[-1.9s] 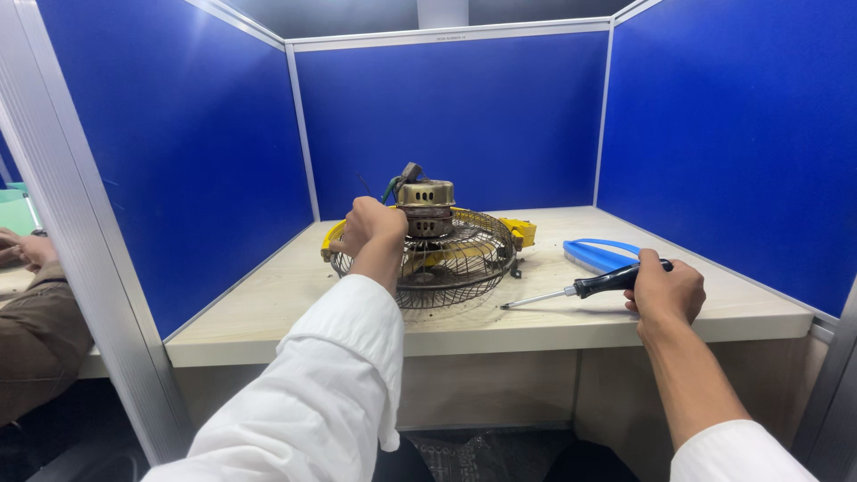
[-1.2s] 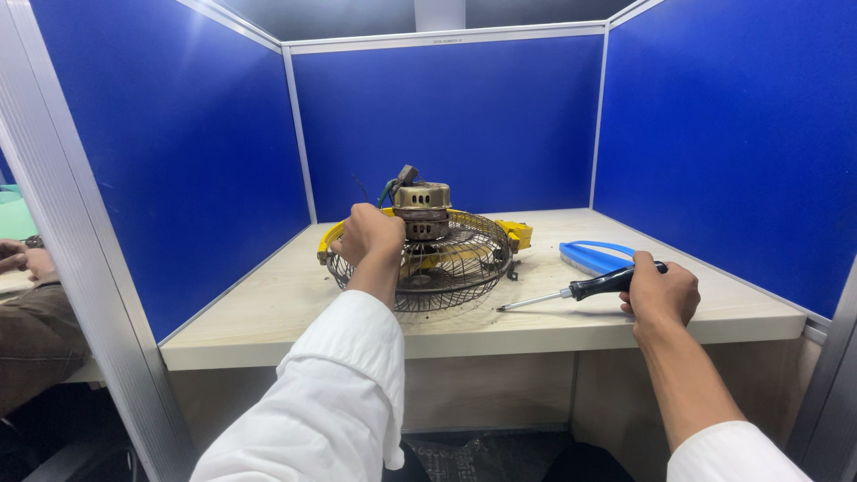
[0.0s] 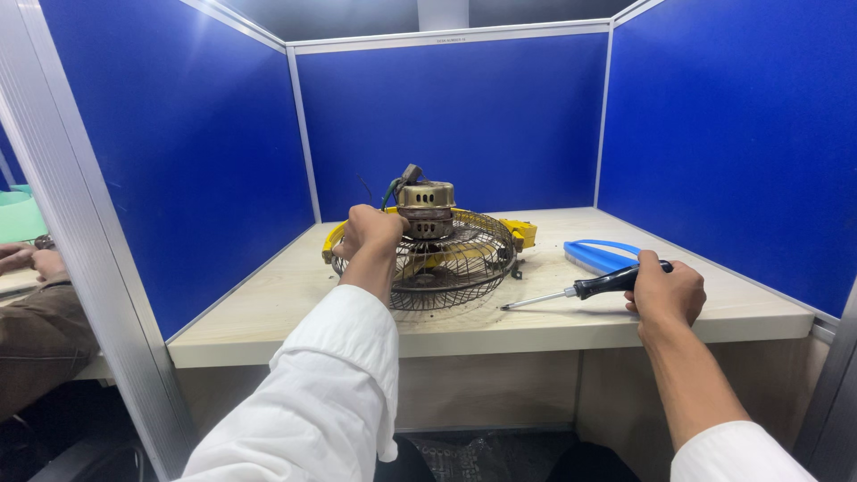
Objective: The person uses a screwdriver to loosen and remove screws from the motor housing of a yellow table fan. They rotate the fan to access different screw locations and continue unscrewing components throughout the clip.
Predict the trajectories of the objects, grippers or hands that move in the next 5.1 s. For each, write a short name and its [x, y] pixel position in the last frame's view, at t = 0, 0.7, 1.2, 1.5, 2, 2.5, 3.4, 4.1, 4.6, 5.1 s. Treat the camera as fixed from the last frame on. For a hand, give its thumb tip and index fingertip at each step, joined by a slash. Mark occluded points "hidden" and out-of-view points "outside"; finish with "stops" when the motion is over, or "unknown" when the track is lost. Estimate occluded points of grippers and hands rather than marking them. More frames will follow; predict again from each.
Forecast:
black-handled screwdriver: [585, 288] [607, 319] [550, 321] [554, 326] [560, 336] [553, 333] [561, 338] [490, 208] [525, 307] [558, 296]
left hand: [407, 223]/[389, 224] [399, 227]/[388, 223] [396, 224]/[379, 224] [410, 230]/[391, 228] [415, 231]/[386, 231] [442, 231]/[426, 235] [422, 235]/[402, 232] [398, 228]/[396, 230] [399, 228]/[396, 229] [388, 229]/[374, 220]
right hand: [644, 256]/[642, 272] [562, 244]/[565, 279] [506, 250]/[497, 281] [503, 246]/[513, 278] [498, 251]/[494, 281] [518, 240]/[517, 276] [502, 237]/[499, 271] [484, 82]/[476, 127] [445, 248]/[451, 246] [492, 238]/[499, 238]

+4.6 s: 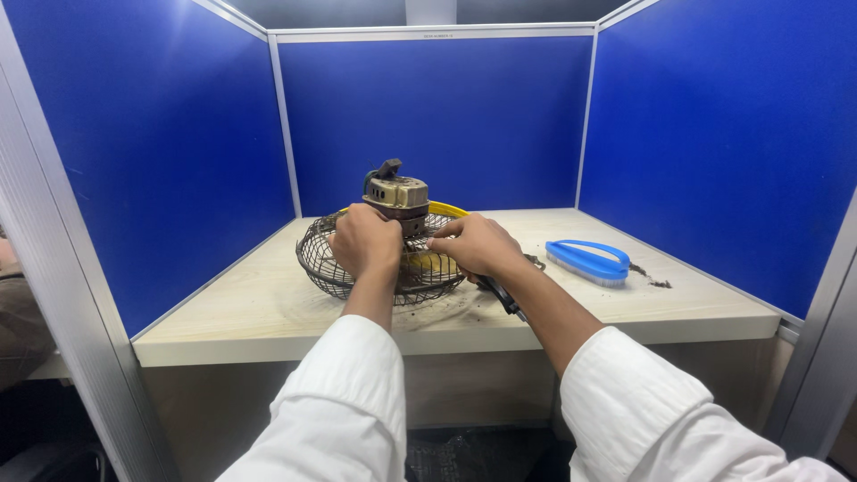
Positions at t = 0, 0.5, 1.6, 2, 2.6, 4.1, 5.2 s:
yellow table fan with wire cage: [406, 237] [414, 242] [420, 242] [419, 242] [425, 245] [412, 230] [408, 210]
black-handled screwdriver: [509, 304] [542, 294] [546, 302] [547, 302] [565, 316] [534, 326] [543, 283]
left hand: [384, 222]/[381, 224] [373, 223]/[359, 214] [397, 218]/[366, 215] [397, 218]/[365, 218] [388, 225]/[364, 211] [430, 194]/[392, 213] [447, 218]/[390, 201]
right hand: [430, 244]/[437, 242] [477, 234]/[485, 234] [486, 232]/[491, 238] [485, 232]/[492, 238] [493, 233]/[506, 256] [475, 240]/[493, 250] [558, 172]/[568, 187]

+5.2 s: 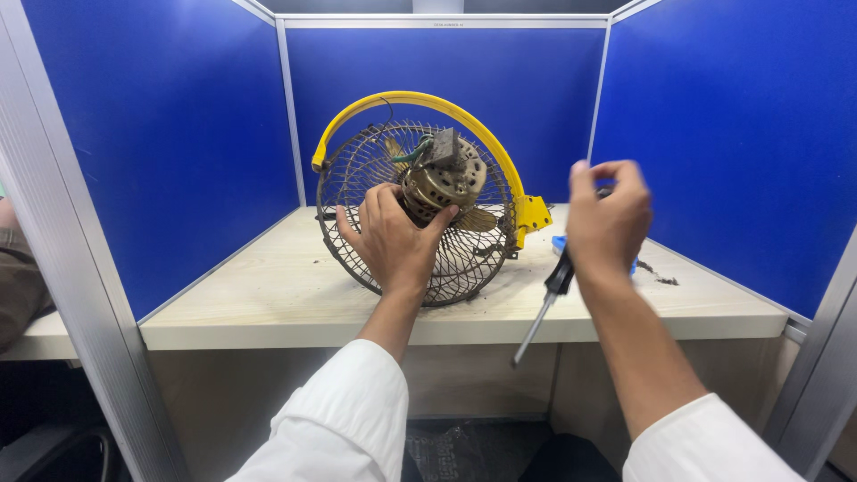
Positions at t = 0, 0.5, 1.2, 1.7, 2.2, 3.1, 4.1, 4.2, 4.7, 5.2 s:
black-handled screwdriver: [560, 278] [482, 124] [446, 126] [469, 155] [462, 153] [456, 121] [459, 131] [459, 127] [462, 121] [465, 132]
right hand: [580, 165]/[589, 181] outside/[544, 30] outside/[476, 43] [491, 87]/[536, 104] [489, 110]/[522, 99] [465, 50]/[491, 14] [469, 66]/[493, 8] [468, 72]/[503, 19] [474, 45]/[520, 37] [484, 81]/[527, 34]

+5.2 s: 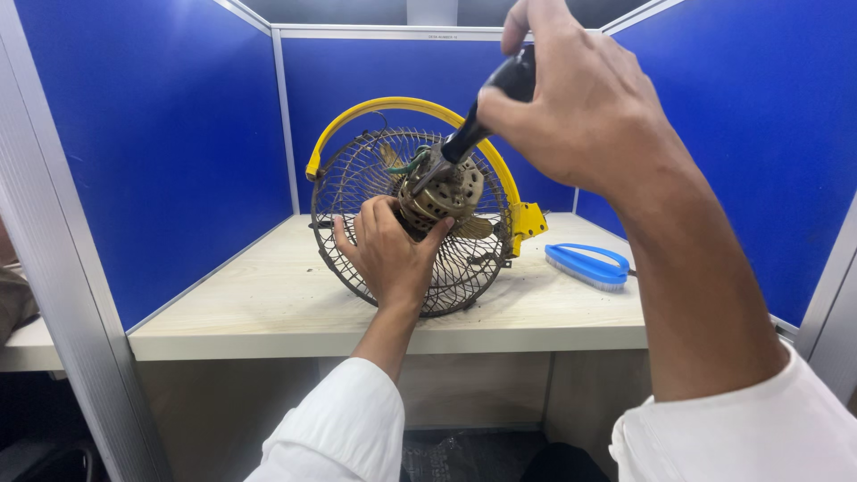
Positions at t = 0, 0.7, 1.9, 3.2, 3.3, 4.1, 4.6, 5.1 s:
right hand: [480, 93]/[523, 48] [488, 79]/[523, 43] [477, 105]/[511, 61] [492, 109]/[519, 69] [483, 107]/[514, 70] [479, 92]/[515, 61] [486, 112]/[518, 56] [474, 88]/[509, 55]

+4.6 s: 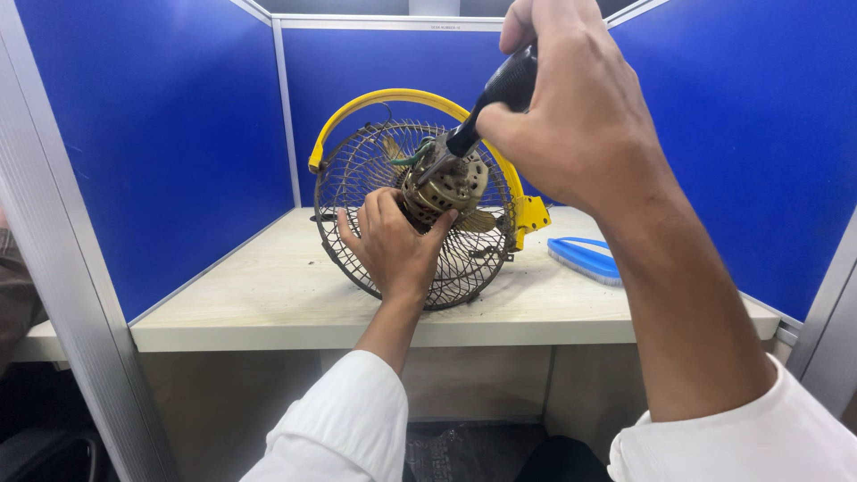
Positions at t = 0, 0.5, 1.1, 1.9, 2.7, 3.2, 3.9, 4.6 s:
black-handled screwdriver: [466, 137] [469, 136] [467, 137] [468, 137] [465, 138] [470, 137] [469, 149] [466, 158]
right hand: [493, 104]/[525, 46] [480, 79]/[516, 45] [484, 93]/[521, 43] [499, 106]/[532, 40] [488, 96]/[523, 39] [486, 85]/[525, 49] [495, 106]/[531, 62] [486, 138]/[523, 92]

